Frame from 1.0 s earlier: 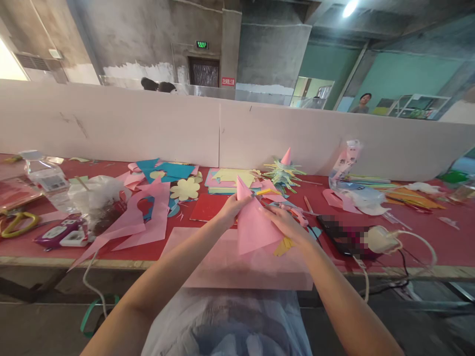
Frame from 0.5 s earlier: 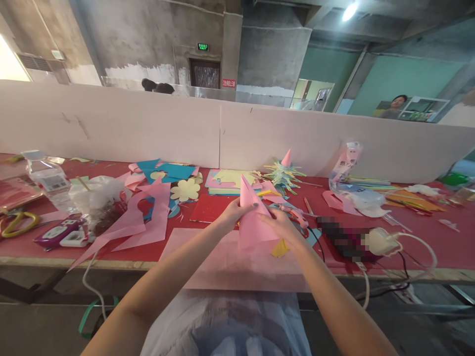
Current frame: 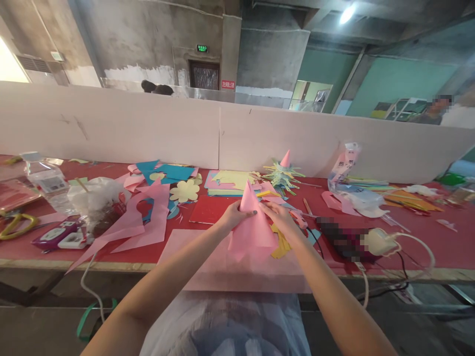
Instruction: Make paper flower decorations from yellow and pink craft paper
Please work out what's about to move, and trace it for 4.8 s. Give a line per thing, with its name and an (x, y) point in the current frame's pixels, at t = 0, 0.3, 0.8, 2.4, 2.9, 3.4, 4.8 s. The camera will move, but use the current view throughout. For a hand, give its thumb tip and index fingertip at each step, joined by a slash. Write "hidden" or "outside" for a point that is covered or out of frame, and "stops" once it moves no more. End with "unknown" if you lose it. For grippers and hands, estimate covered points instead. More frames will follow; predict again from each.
pink paper cone: (252, 227) (255, 237) (256, 242) (242, 241) (243, 242) (240, 244) (252, 261)
pink hot glue gun: (296, 216) (296, 216) (296, 216) (296, 216) (297, 211) hidden (277, 188)
left hand: (257, 211)/(253, 204) (264, 219)/(262, 211) (267, 226)/(267, 211) (246, 206)/(250, 213) (249, 208)/(251, 210) (249, 203)/(254, 212) (267, 229)/(271, 222)

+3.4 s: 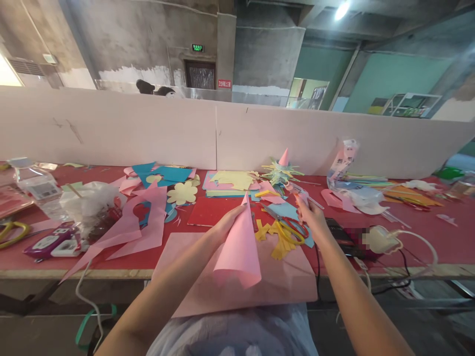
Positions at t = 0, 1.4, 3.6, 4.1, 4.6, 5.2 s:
pink paper cone: (240, 247) (252, 265) (236, 248) (230, 251) (245, 258) (244, 261)
pink hot glue gun: hidden (276, 189) (294, 216) stops
left hand: (247, 204)/(253, 213) (267, 231)/(271, 223) (241, 223)/(242, 219) (231, 211)/(237, 216) (237, 221)/(239, 218) (231, 212)/(232, 222)

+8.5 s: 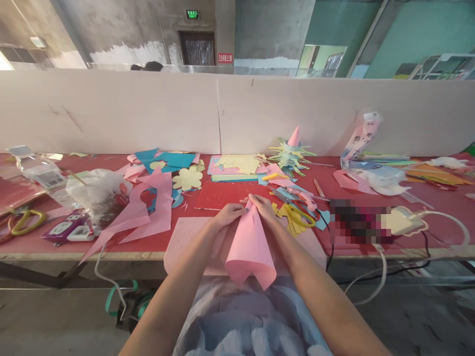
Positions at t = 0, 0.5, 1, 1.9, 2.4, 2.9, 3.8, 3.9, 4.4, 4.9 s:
pink paper cone: (250, 245) (250, 246) (252, 240) (244, 231) (246, 227) (245, 227) (241, 213) (242, 213) (244, 205) (243, 205)
left hand: (248, 210)/(243, 217) (249, 212)/(243, 218) (245, 204)/(239, 212) (242, 200)/(233, 209) (242, 200)/(236, 208) (240, 200)/(235, 209) (237, 198)/(235, 205) stops
right hand: (251, 195)/(247, 201) (252, 195)/(247, 200) (249, 198)/(255, 207) unknown

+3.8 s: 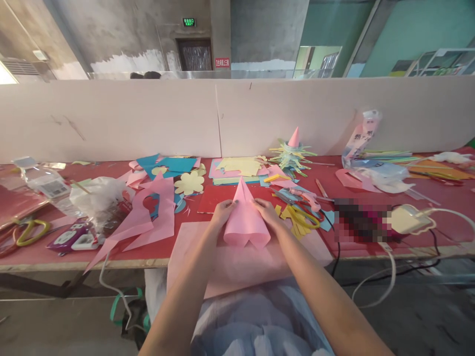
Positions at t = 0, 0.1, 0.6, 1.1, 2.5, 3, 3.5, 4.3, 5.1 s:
pink paper cone: (245, 217) (246, 217) (247, 208) (246, 208) hidden (247, 224) (244, 225) (244, 238) (247, 237)

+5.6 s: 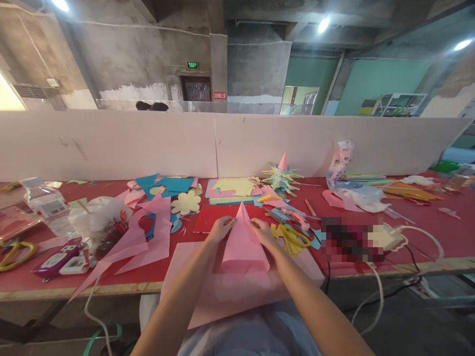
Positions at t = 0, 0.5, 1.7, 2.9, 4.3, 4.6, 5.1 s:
pink paper cone: (243, 243) (243, 235) (240, 223) stops
left hand: (236, 219)/(236, 223) (234, 218)/(234, 224) (231, 218)/(231, 222) (229, 224)/(231, 222) (228, 222)/(229, 219) stops
right hand: (249, 222)/(248, 227) (250, 220)/(250, 225) (253, 220)/(250, 222) (253, 219)/(252, 222) (256, 221)/(254, 221) (256, 220)/(253, 220) (256, 220)/(253, 217)

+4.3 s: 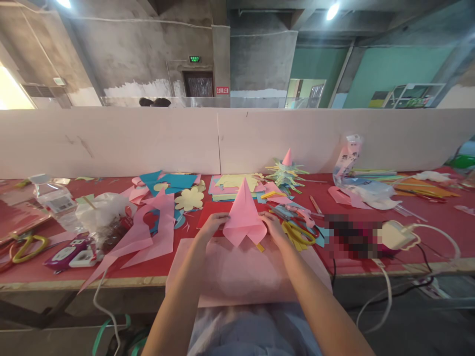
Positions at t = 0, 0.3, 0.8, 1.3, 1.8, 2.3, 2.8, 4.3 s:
pink paper cone: (245, 215) (245, 215) (245, 217) (244, 227) (244, 230) (243, 230) (246, 228) (245, 214)

